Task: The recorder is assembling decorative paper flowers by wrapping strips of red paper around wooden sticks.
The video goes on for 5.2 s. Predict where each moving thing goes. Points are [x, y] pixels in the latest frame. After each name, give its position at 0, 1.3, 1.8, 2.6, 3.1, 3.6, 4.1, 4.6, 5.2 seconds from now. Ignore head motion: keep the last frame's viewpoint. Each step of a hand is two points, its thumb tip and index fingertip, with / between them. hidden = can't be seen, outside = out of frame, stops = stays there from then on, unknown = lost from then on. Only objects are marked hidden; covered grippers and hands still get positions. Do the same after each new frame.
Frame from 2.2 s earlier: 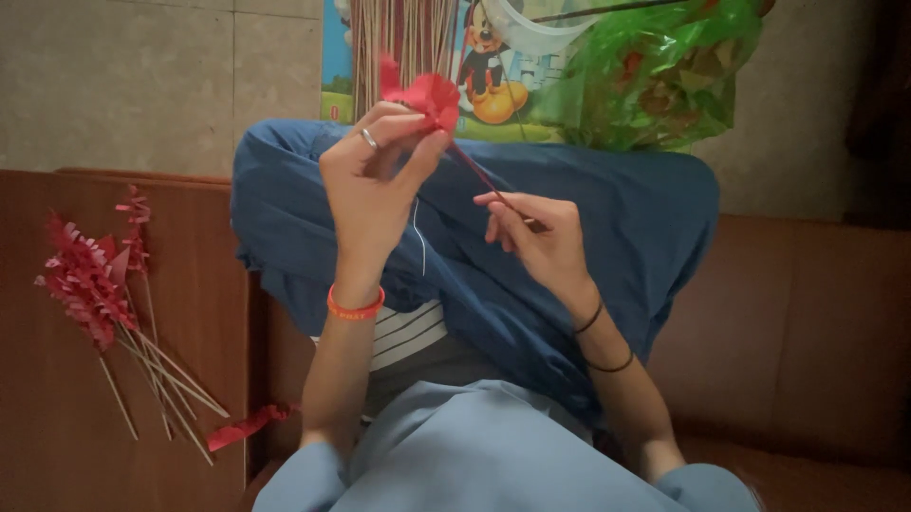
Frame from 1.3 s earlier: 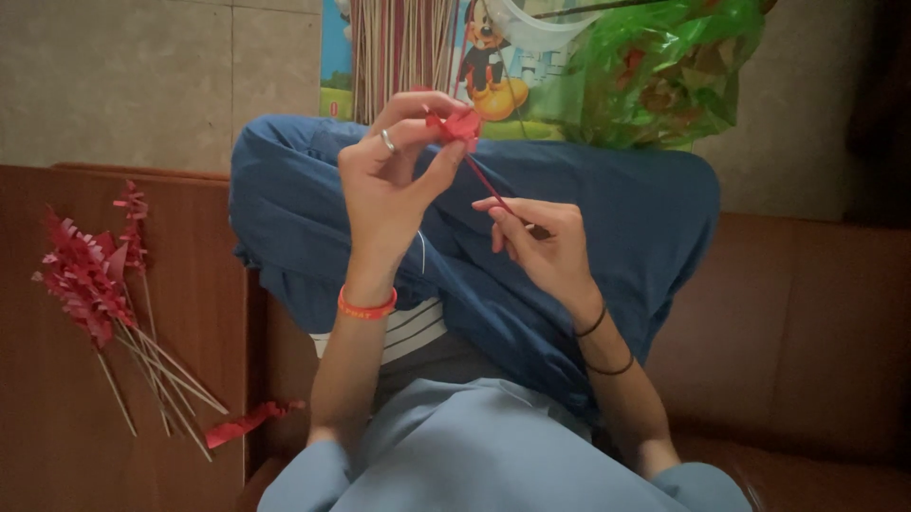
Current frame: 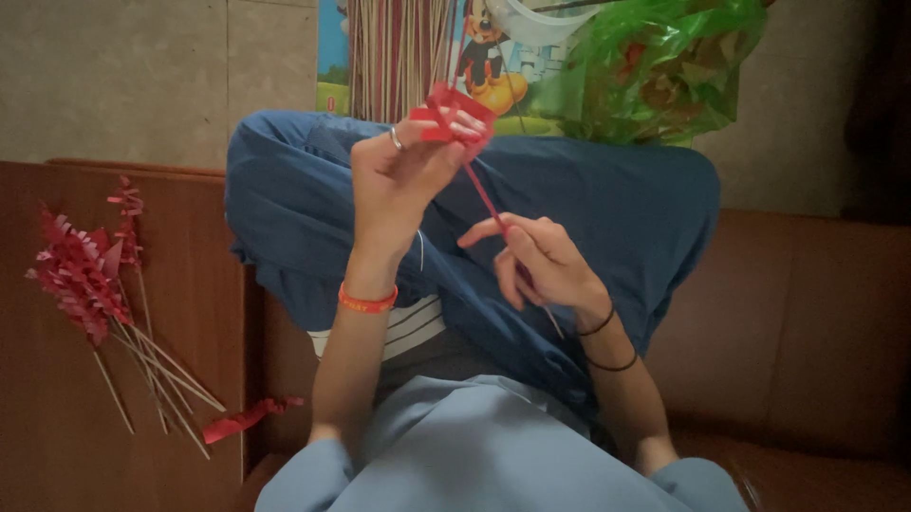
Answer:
wooden stick wrapped with fringed red paper: [458, 135] [457, 127] [461, 128] [461, 139] [469, 143] [489, 165] [491, 136] [484, 63] [485, 71]
left hand: [461, 146]/[461, 129] [465, 147]/[445, 127] [461, 150]/[450, 131] [461, 153]/[458, 144] [470, 161]/[464, 146] [490, 180]/[487, 167] [491, 145]/[493, 135] [475, 70]/[485, 68] [482, 81]/[490, 74]
right hand: [514, 222]/[471, 242] [499, 222]/[470, 213] [498, 216]/[474, 205] [494, 240]/[502, 212] [512, 230]/[491, 222] [507, 244]/[491, 227] [514, 188]/[480, 199] [502, 142]/[492, 119] [506, 131]/[483, 127]

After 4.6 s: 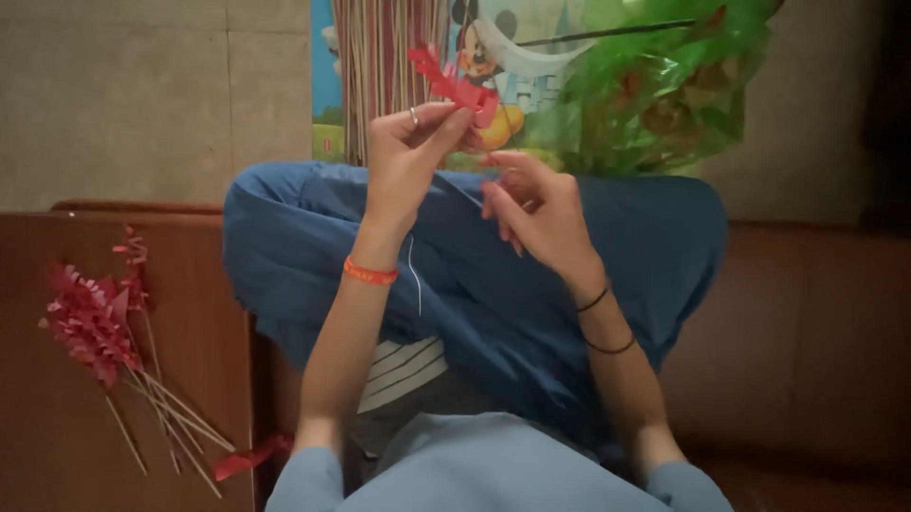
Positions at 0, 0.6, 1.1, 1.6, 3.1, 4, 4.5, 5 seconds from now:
wooden stick wrapped with fringed red paper: [473, 108] [473, 115] [476, 120] [473, 121] [499, 125] [491, 122] [470, 114] [470, 110]
left hand: [464, 116]/[473, 112] [471, 125]/[478, 117] [474, 133]/[480, 122] [475, 134]/[481, 121] [489, 138]/[493, 124] [483, 139]/[488, 124] [464, 128]/[471, 114] [465, 131]/[471, 121]
right hand: [492, 183]/[483, 160] [497, 172]/[473, 168] [498, 174]/[484, 164] [489, 186]/[487, 168] [514, 141]/[508, 130] [491, 174]/[479, 162] [531, 81]/[515, 96] unknown

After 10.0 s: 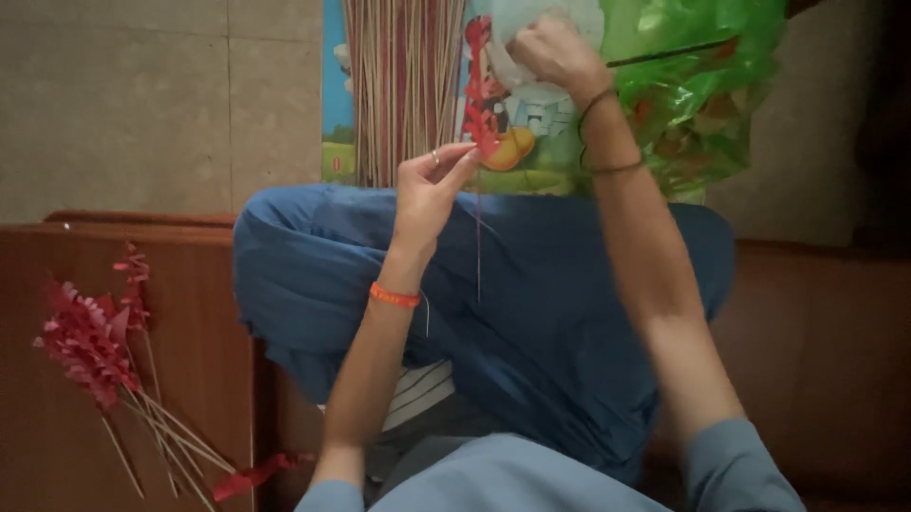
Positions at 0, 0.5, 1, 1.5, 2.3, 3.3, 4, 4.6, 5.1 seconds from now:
wooden stick wrapped with fringed red paper: [480, 135] [500, 130] [504, 133] [503, 138] [500, 137] [343, 227] outside [96, 462] [96, 462]
left hand: [476, 157]/[482, 145] [478, 158]/[483, 148] [476, 159]/[482, 148] [478, 154]/[483, 143] [478, 154]/[483, 143] [383, 219]/[384, 209] [140, 408]/[123, 420] [152, 310]/[132, 332] [461, 127]/[439, 135]
right hand: [528, 48]/[537, 48] [526, 93]/[531, 109] [533, 156]/[530, 122] [508, 206]/[497, 159] [475, 216]/[528, 151] [537, 204]/[531, 146] [513, 215]/[496, 170] [515, 223]/[524, 172] [620, 174]/[648, 138]

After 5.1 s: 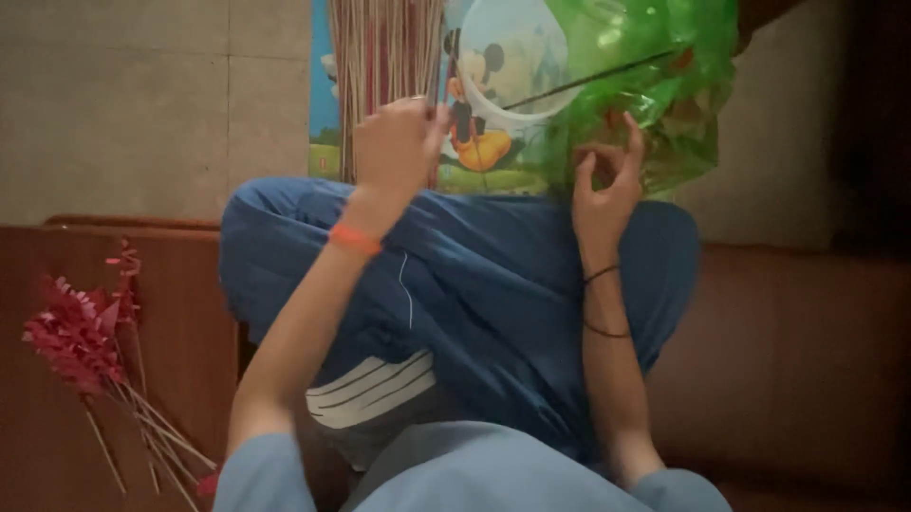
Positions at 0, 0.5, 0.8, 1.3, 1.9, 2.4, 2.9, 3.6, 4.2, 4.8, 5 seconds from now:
thin bare wooden stick: hidden hidden [431, 42] [453, 64] [449, 64] [449, 69] [450, 72] [446, 72] [492, 122] [512, 148] [508, 145]
red paper strip: hidden hidden hidden hidden hidden hidden hidden [618, 145] [552, 176] [541, 171] [543, 167]
left hand: [444, 108]/[425, 117] [431, 92]/[419, 92] [424, 53]/[428, 50] [446, 68]/[447, 65] [445, 68]/[444, 70] [447, 75]/[445, 76] [447, 78]/[447, 81] [453, 73]/[452, 63] [520, 136]/[526, 108] [542, 178]/[542, 115] [541, 171]/[537, 115]
right hand: [588, 153]/[610, 117] [572, 157]/[594, 115] [587, 148]/[602, 109] [656, 122]/[723, 84] [637, 122]/[707, 82] [585, 148]/[648, 93] [595, 147]/[665, 97] [650, 137]/[728, 118] [584, 150]/[637, 92] [557, 150]/[628, 90] [554, 151]/[628, 95]

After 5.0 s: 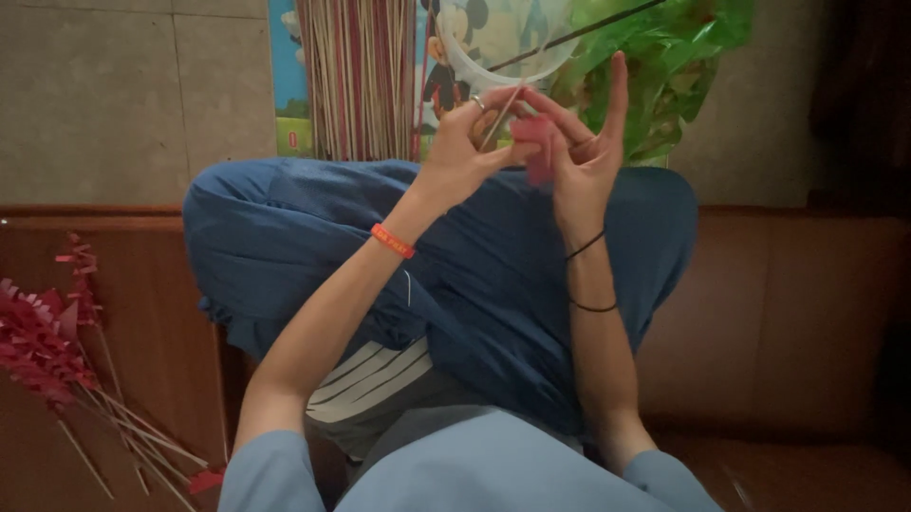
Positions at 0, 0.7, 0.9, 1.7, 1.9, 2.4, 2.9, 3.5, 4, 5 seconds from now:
thin bare wooden stick: [497, 122] [472, 104] [469, 105] [470, 95] [467, 87] [490, 89] [456, 94] [447, 70] [462, 71] [460, 91]
red paper strip: [534, 145] [521, 135] [521, 137] [492, 129] [488, 124] [505, 139] [463, 150] [444, 139] [450, 147] [443, 185]
red paper strip: hidden [569, 116] [581, 120] [607, 98] [637, 86] [598, 85] [598, 85] [598, 85] [598, 85] hidden
dark glue applicator stick: [575, 34] [575, 34] [575, 34] [575, 34] [575, 34] [575, 34] [564, 58] [558, 50] [586, 70] [569, 64]
left hand: [532, 150]/[526, 89] [520, 128]/[507, 67] [513, 120]/[504, 68] [512, 123]/[505, 56] [509, 115]/[502, 51] [515, 128]/[522, 77] [476, 106]/[487, 107] [446, 71]/[469, 81] [453, 88]/[466, 79] [443, 134]/[457, 140]
right hand: [546, 127]/[622, 64] [564, 118]/[644, 68] [599, 109]/[679, 68] [633, 107]/[694, 67] [646, 92]/[696, 45] [629, 78]/[649, 29] [599, 61]/[594, 48] [561, 48]/[580, 58] [607, 122]/[607, 119] [587, 94]/[590, 84]

